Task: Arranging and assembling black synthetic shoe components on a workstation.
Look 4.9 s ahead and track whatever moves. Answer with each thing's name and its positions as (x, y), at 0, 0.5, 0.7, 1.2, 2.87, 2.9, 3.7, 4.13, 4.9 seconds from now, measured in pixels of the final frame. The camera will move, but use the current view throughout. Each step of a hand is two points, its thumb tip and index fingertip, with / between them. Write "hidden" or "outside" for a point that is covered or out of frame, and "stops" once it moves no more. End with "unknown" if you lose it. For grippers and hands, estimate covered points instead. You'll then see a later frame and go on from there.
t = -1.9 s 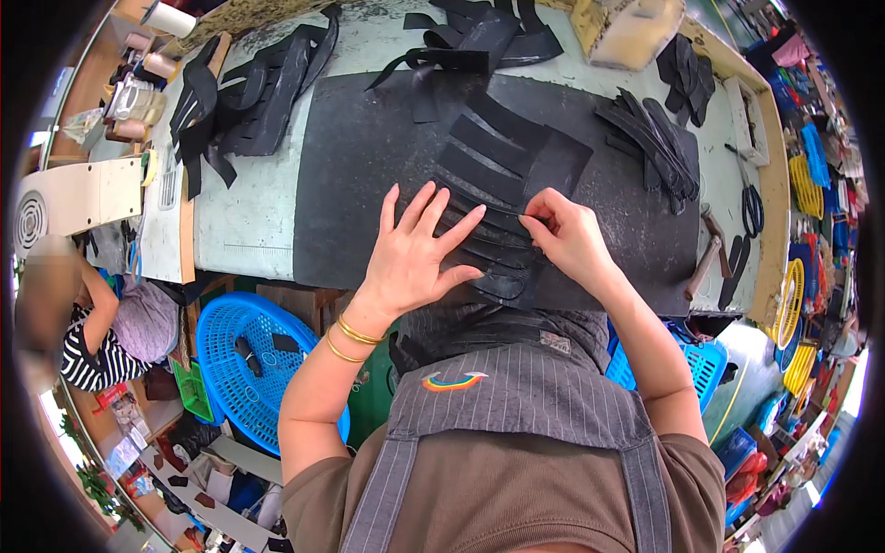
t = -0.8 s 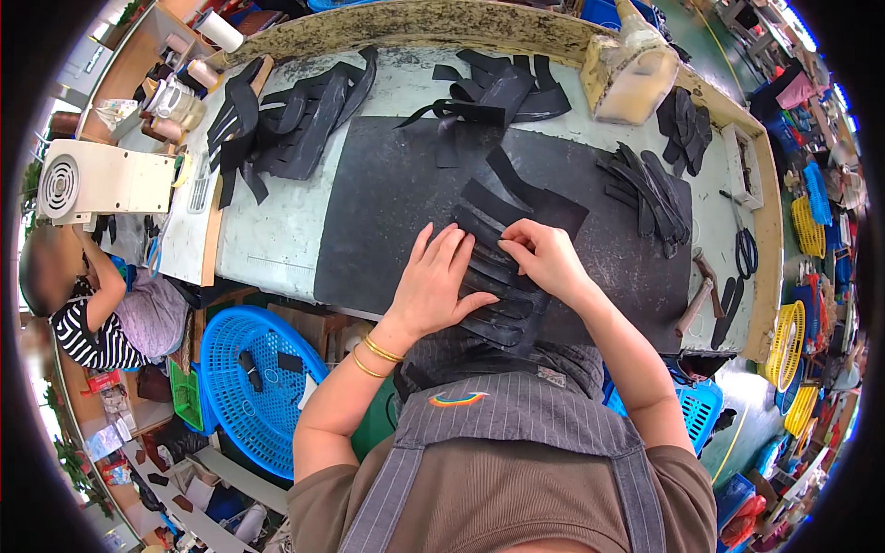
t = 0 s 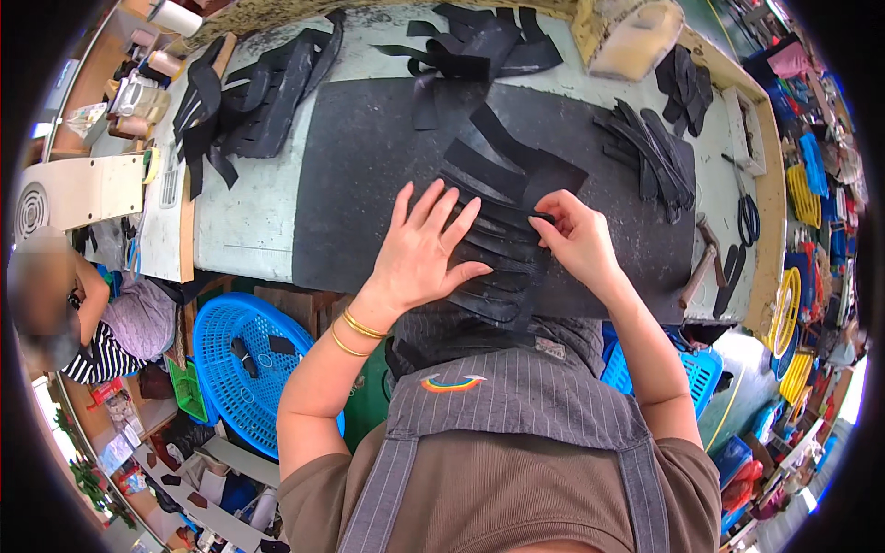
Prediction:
black slotted shoe panel: (505, 224) (505, 224) (514, 220) (490, 231) (488, 215) (490, 214) (495, 212) (495, 245) (495, 239)
narrow black curved strip: (498, 214) (492, 215) (498, 209) (463, 203) (470, 187) (470, 187) hidden hidden hidden
narrow black curved strip: hidden hidden hidden hidden (530, 159) (528, 158) (563, 161) (487, 186) (502, 189)
left hand: (485, 270)/(473, 209) (508, 287)/(514, 225) (515, 282)/(533, 223) (519, 296)/(519, 231) (520, 287)/(532, 233) (522, 286)/(534, 232) (538, 280)/(544, 217) (479, 227)/(464, 183) (485, 244)/(476, 180)
right hand: (530, 224)/(538, 213) (525, 231)/(538, 225) (608, 178)/(623, 167) (634, 179)/(637, 164) (538, 200)/(542, 180) (540, 198)/(545, 179) (579, 180)/(572, 169) (501, 190)/(505, 188) (540, 200)/(546, 193)

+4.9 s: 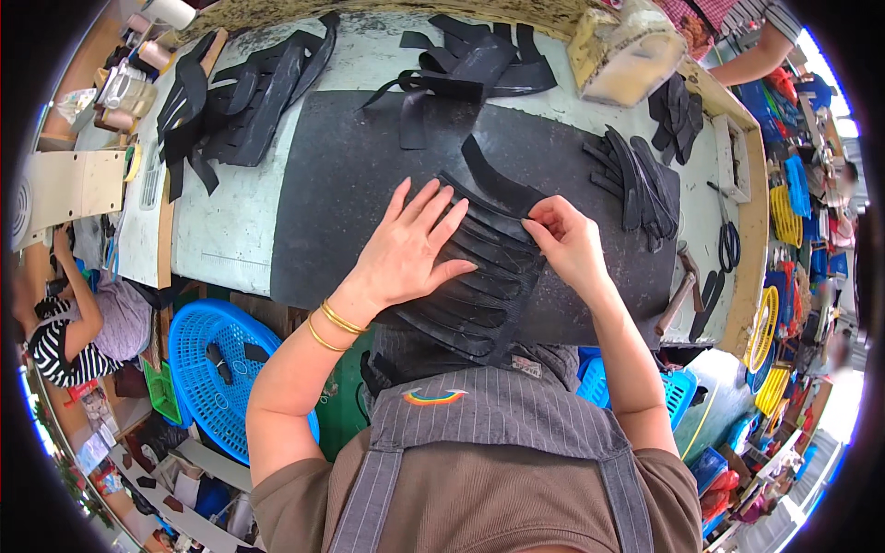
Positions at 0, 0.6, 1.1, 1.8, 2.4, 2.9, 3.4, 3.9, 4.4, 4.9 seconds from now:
black slotted shoe panel: (477, 263) (478, 251) (488, 242) (490, 243) (483, 273) (480, 273) (479, 271) (479, 276) (501, 264) (500, 253)
narrow black curved strip: hidden hidden hidden (553, 210) (513, 197) (515, 198) (528, 202) (529, 201) (538, 213) (539, 204)
left hand: (467, 266)/(461, 202) (496, 288)/(508, 230) (521, 271)/(523, 207) (510, 249)/(504, 187) (504, 251)/(485, 191) (504, 249)/(488, 195) (509, 251)/(514, 194) (519, 273)/(545, 221) (499, 335)/(516, 278) (471, 339)/(501, 321)
right hand: (523, 224)/(530, 217) (529, 226)/(543, 221) (617, 192)/(623, 173) (560, 194)/(556, 185) (518, 201)/(520, 204) (527, 206)/(530, 206) (558, 229)/(562, 229) (562, 241)/(570, 227) (570, 190)/(598, 138) (455, 266)/(459, 191)

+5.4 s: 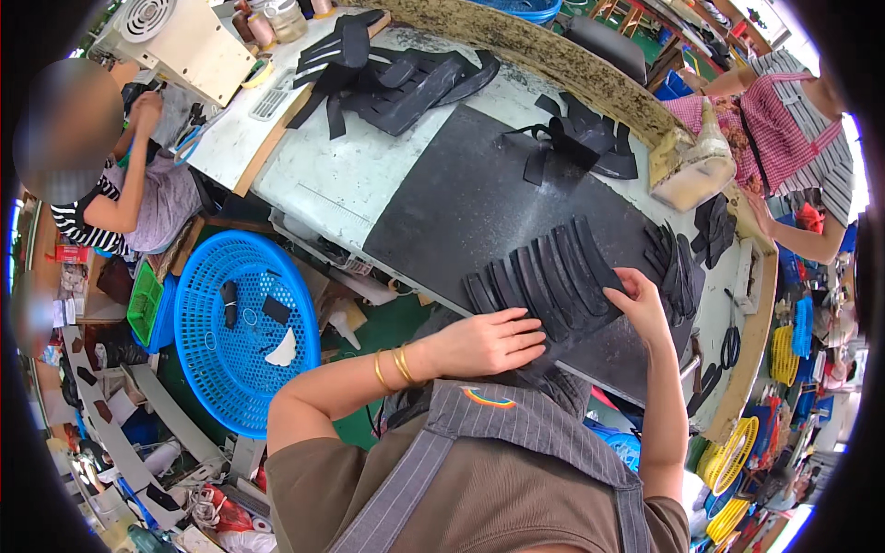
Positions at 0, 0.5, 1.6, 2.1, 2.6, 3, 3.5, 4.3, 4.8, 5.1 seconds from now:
black slotted shoe panel: (553, 290) (370, 158) (338, 155) stops
black slotted shoe panel: (577, 135) (577, 135) (586, 78) (565, 230) (566, 251) (574, 238) (570, 245) (577, 247) stops
narrow black curved strip: hidden hidden hidden hidden (664, 286) (619, 250) (512, 282) (522, 290) (524, 293) (528, 303)
left hand: (513, 358)/(537, 347) (350, 236)/(377, 218) (547, 128)/(575, 121) (525, 309)/(548, 287) (531, 358)/(551, 313) (508, 328)/(514, 271) (492, 320)/(489, 276) (496, 323)/(494, 276) (495, 328)/(506, 276) (504, 347)/(523, 294)
right hand: (606, 291)/(611, 272) (443, 107)/(451, 90) (638, 207)/(651, 198) (652, 271)/(665, 257) (652, 297)/(657, 286) (616, 261)/(614, 257) (523, 296)/(525, 298) (539, 312)/(545, 303) (546, 319)/(550, 314) (543, 324)/(552, 322)

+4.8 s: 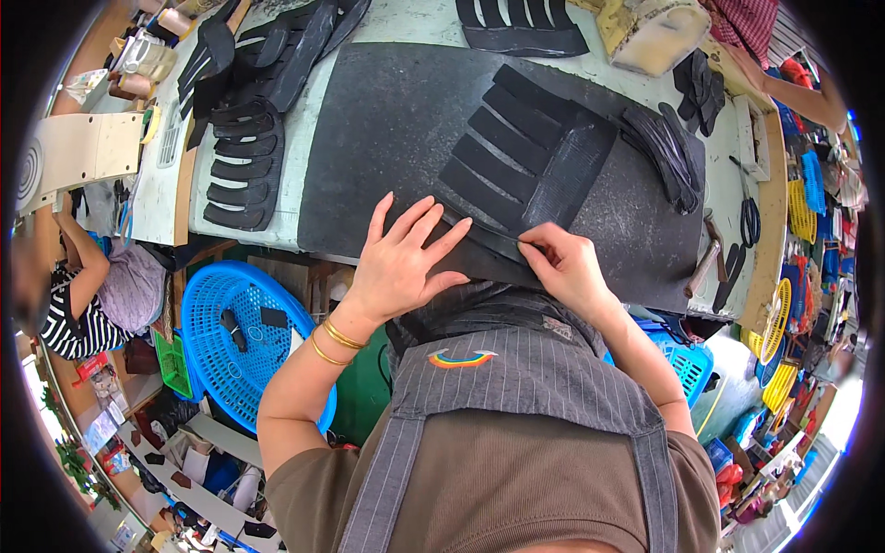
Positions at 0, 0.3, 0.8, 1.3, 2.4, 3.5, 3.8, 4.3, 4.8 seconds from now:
narrow black curved strip: (484, 232) (492, 241) (489, 231) (478, 230) (513, 268) stops
narrow black curved strip: hidden hidden hidden (644, 147) (489, 212) (502, 227) (496, 223) (504, 234) (511, 245)
narrow black curved strip: hidden hidden hidden hidden hidden hidden hidden (639, 149) (491, 203)
left hand: (465, 281)/(458, 219) (483, 296)/(484, 232) (510, 305)/(521, 246) (512, 304)/(522, 250) (480, 253)/(458, 200) (491, 255)/(484, 196) (513, 284)/(518, 215) (529, 295)/(521, 219) (495, 253)/(471, 193)
right hand: (521, 250)/(526, 242) (520, 255)/(530, 251) (655, 173)/(660, 152) (655, 177)/(657, 165) (510, 211)/(509, 205) (537, 229)/(543, 219) (546, 218)/(562, 215) (663, 172)/(662, 162) (498, 190)/(502, 189)

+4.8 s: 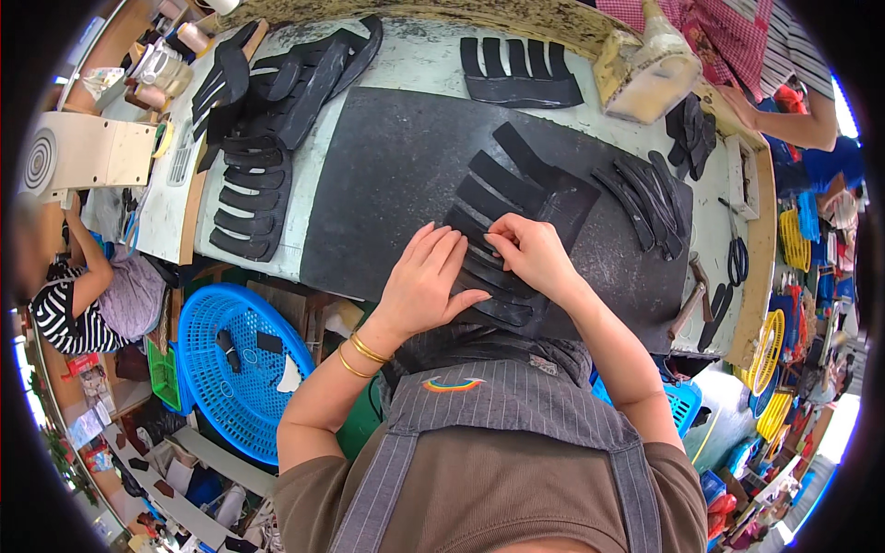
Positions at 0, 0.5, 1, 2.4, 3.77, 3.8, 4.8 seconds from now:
black slotted shoe panel: (523, 224) (519, 225) (526, 226) (519, 237) (516, 245) (518, 242) (517, 251)
narrow black curved strip: (481, 250) (479, 244) (507, 244) (512, 261) stops
narrow black curved strip: hidden hidden hidden (496, 215) (517, 236) (519, 235) (530, 236)
narrow black curved strip: hidden hidden hidden hidden (632, 190) (632, 188) (522, 185)
left hand: (483, 298)/(462, 241) (486, 299)/(461, 244) (494, 301)/(491, 240) (493, 280)/(473, 221) (528, 304)/(541, 248) (530, 305)/(540, 250) (500, 224)/(484, 180)
right hand: (488, 238)/(492, 237) (485, 240)/(490, 236) (531, 259)/(539, 252) (505, 222)/(508, 224) (635, 213)/(643, 198) (635, 213)/(642, 196) (542, 206)/(533, 194)

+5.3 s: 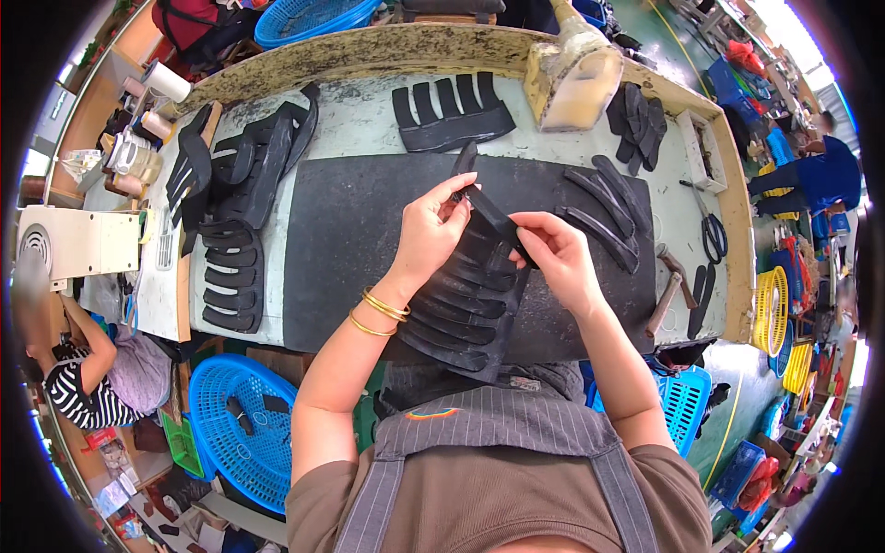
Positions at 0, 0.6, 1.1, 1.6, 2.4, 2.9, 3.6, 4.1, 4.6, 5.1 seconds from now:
narrow black curved strip: (501, 224) (577, 227) (527, 229) (457, 241) (476, 249) stops
narrow black curved strip: (463, 169) (558, 172) (558, 172) (558, 172) (558, 172) (537, 166) (506, 227) (457, 215) (474, 216) (481, 219)
left hand: (465, 205)/(473, 177) (543, 204)/(524, 181) (252, 238)/(239, 220) (445, 269)/(435, 241) (455, 278)/(450, 237) (472, 284)/(465, 240) (375, 215)/(364, 252) (449, 244)/(438, 218) (458, 252)/(445, 215) (483, 268)/(486, 224)
right hand: (519, 234)/(506, 223) (589, 256)/(584, 237) (547, 259)/(539, 245) (475, 248)/(474, 243) (506, 257)/(514, 254) (531, 181)/(528, 173) (514, 251)/(524, 250) (463, 214)/(470, 220) (499, 227)/(506, 222) (513, 236)/(521, 230)

